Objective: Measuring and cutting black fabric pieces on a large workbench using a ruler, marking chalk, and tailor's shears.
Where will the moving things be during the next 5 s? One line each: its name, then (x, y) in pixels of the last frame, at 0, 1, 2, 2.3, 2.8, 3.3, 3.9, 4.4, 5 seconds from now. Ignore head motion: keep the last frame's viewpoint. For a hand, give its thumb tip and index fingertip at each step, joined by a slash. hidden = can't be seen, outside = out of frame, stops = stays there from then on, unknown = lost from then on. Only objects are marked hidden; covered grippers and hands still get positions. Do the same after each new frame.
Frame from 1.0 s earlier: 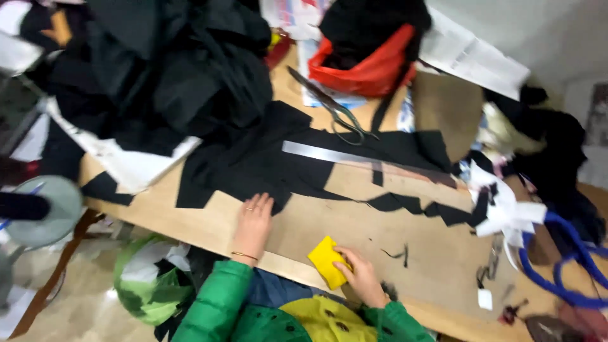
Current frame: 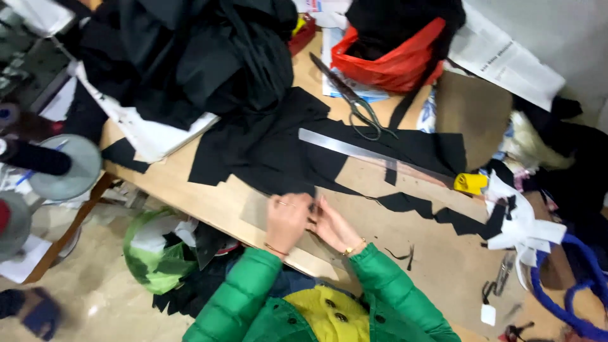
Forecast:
black fabric piece: (266, 152) (334, 164) (399, 129) (382, 167) (381, 166) (386, 157) stops
left hand: (305, 205)/(309, 198) (234, 129)/(245, 125) (286, 102)/(297, 93) (278, 153)/(274, 152) (244, 179)/(244, 178) (217, 182)/(218, 180) (218, 182)/(219, 185) stops
right hand: (321, 199)/(307, 198) (454, 203)/(436, 182) outside/(607, 216) (469, 260)/(476, 262) (474, 257)/(487, 253) (313, 223)/(313, 210) (303, 211)/(300, 206) (302, 209)/(299, 206) (298, 213)/(297, 210)

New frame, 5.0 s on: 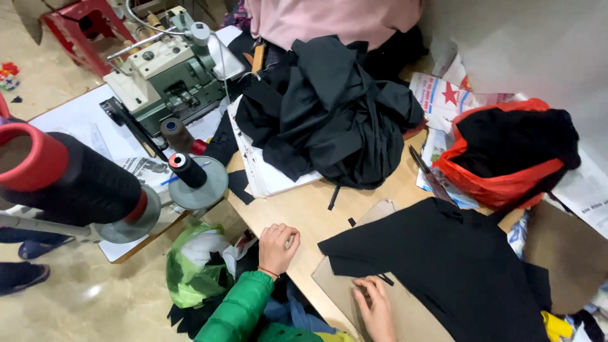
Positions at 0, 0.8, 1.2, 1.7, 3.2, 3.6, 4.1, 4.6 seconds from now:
black fabric piece: (451, 264) (437, 270) (416, 295) (464, 252) (438, 247) (435, 249) (436, 253) (408, 290)
left hand: (296, 233)/(296, 237) (357, 259)/(362, 257) (342, 255)/(349, 254) (423, 178)/(440, 170) (325, 242)/(319, 239) (372, 292)/(375, 284) (344, 275)/(346, 259) (325, 262)/(321, 257)
right hand: (356, 290)/(354, 285) outside outside outside outside outside outside outside

